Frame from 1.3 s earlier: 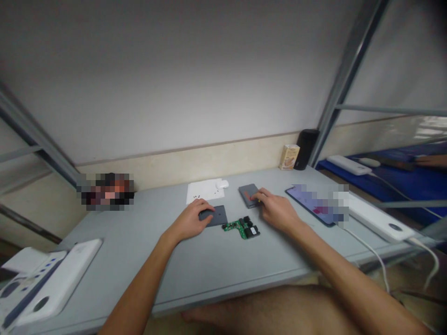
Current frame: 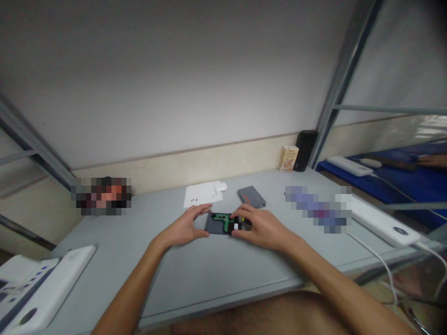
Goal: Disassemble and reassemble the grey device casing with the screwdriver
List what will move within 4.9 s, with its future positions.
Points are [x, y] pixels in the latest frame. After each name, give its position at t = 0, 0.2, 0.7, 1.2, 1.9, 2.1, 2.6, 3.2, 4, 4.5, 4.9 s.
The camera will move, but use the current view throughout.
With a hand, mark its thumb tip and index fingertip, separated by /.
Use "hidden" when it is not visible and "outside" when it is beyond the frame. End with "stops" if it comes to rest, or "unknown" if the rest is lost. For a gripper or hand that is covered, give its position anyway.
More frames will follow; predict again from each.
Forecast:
black and yellow screwdriver: [242, 220] [241, 221] [242, 222] [241, 223] [236, 187] [230, 187] [230, 188] [228, 192] [233, 190] [238, 193] [236, 195]
left hand: [208, 235]/[211, 205] [212, 236]/[213, 206] [211, 236]/[213, 206] [211, 237]/[213, 209] [222, 234]/[222, 214] [225, 236]/[225, 216] [207, 205]/[206, 201] [208, 206]/[210, 208] [221, 214]/[223, 208] [232, 233]/[232, 210] [234, 231]/[233, 212]
right hand: [234, 233]/[231, 219] [232, 233]/[231, 219] [233, 236]/[233, 222] [233, 239]/[231, 221] [240, 169]/[237, 177] [232, 180]/[231, 183] [237, 177]/[233, 183] [234, 182]/[230, 188] [238, 180]/[236, 174] [238, 184]/[236, 182] [235, 186]/[233, 184]

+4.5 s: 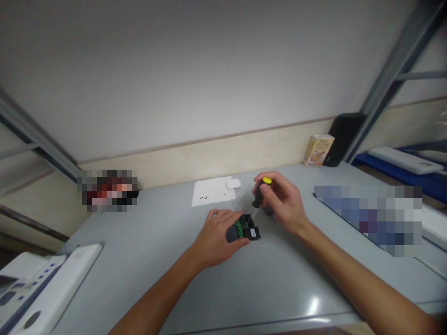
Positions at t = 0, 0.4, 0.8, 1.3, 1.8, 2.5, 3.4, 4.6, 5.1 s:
left hand: [249, 242]/[248, 214] [251, 240]/[249, 217] [251, 239]/[249, 216] [251, 240]/[250, 218] [250, 240]/[248, 218] [251, 238]/[247, 229] [250, 239]/[248, 228] [249, 239]/[244, 226] [247, 232]/[247, 219]
right hand: [260, 186]/[255, 182] [256, 188]/[252, 185] [254, 189]/[251, 186] [251, 194]/[245, 189] [244, 198]/[244, 193] [255, 186]/[253, 181] [253, 191]/[260, 184] [257, 180]/[251, 186] [268, 174]/[258, 171]

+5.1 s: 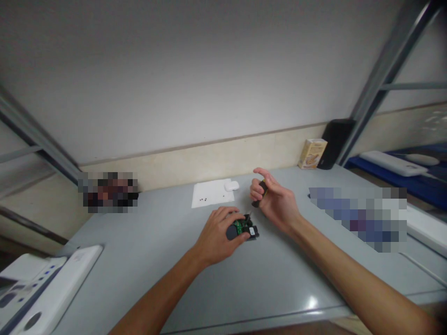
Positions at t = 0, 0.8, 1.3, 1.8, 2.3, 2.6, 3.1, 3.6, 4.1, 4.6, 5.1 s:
black and yellow screwdriver: [257, 200] [255, 203] [252, 200] [248, 201] [249, 199] [248, 200] [250, 198] [250, 199] [246, 199] [248, 195] [250, 195]
left hand: [246, 232]/[245, 219] [213, 217]/[232, 198] [210, 223]/[234, 208] [218, 212]/[227, 205] [227, 217]/[230, 208] [246, 241]/[248, 216] [245, 238]/[246, 220] [244, 238]/[244, 225] stops
right hand: [264, 176]/[255, 173] [259, 180]/[249, 176] [255, 184]/[254, 189] [251, 186]/[245, 193] [251, 185]/[244, 189] [249, 186]/[239, 185] [254, 181]/[248, 189] [251, 183]/[250, 192] [250, 186]/[244, 190] [247, 182]/[241, 180] [252, 177]/[248, 179]

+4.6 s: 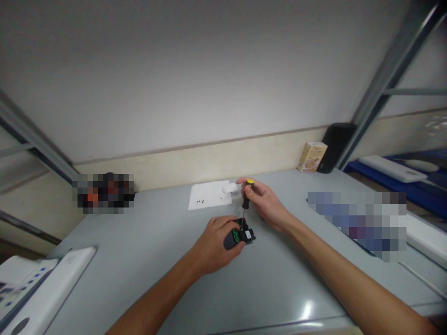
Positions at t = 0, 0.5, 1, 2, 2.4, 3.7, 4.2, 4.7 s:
black and yellow screwdriver: [246, 200] [248, 200] [249, 198] [252, 201] [251, 203] [248, 207] [245, 210] [243, 209]
left hand: [241, 243]/[243, 233] [242, 243]/[242, 233] [242, 243]/[243, 233] [236, 231]/[238, 230] [238, 228]/[240, 227] [245, 243]/[244, 218] [245, 242]/[244, 223] [244, 244]/[244, 224]
right hand: [246, 187]/[239, 184] [251, 182]/[247, 183] [256, 177]/[253, 181] [262, 176]/[263, 183] [262, 177]/[261, 187] [252, 185]/[250, 194] [245, 194]/[243, 205] [238, 197]/[239, 201]

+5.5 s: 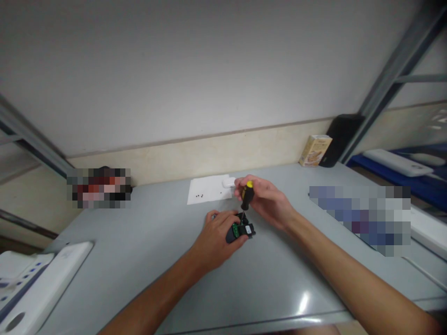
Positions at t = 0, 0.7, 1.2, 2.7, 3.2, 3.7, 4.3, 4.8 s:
right hand: [252, 180]/[245, 185] [256, 172]/[246, 180] [257, 170]/[244, 180] [256, 176]/[260, 184] [258, 173]/[252, 179] [259, 168]/[248, 176] [252, 183]/[257, 186] [247, 184]/[249, 182]

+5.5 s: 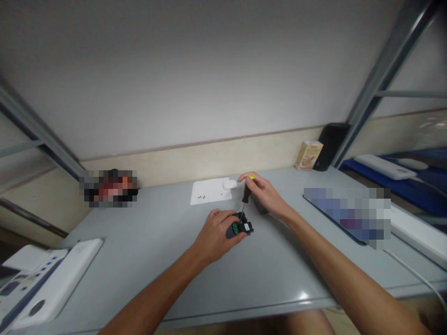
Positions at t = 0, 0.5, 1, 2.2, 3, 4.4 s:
black and yellow screwdriver: [247, 195] [247, 181] [240, 184] [239, 188] [237, 190] [239, 194]
left hand: [245, 234]/[242, 224] [244, 234]/[244, 224] [218, 205]/[218, 198] [215, 204]/[217, 203] [217, 206]/[218, 205] [217, 210]/[222, 217]
right hand: [245, 179]/[240, 184] [254, 172]/[251, 175] [248, 176]/[244, 177] [248, 177]/[243, 181] [246, 179]/[241, 182] [243, 182]/[242, 185]

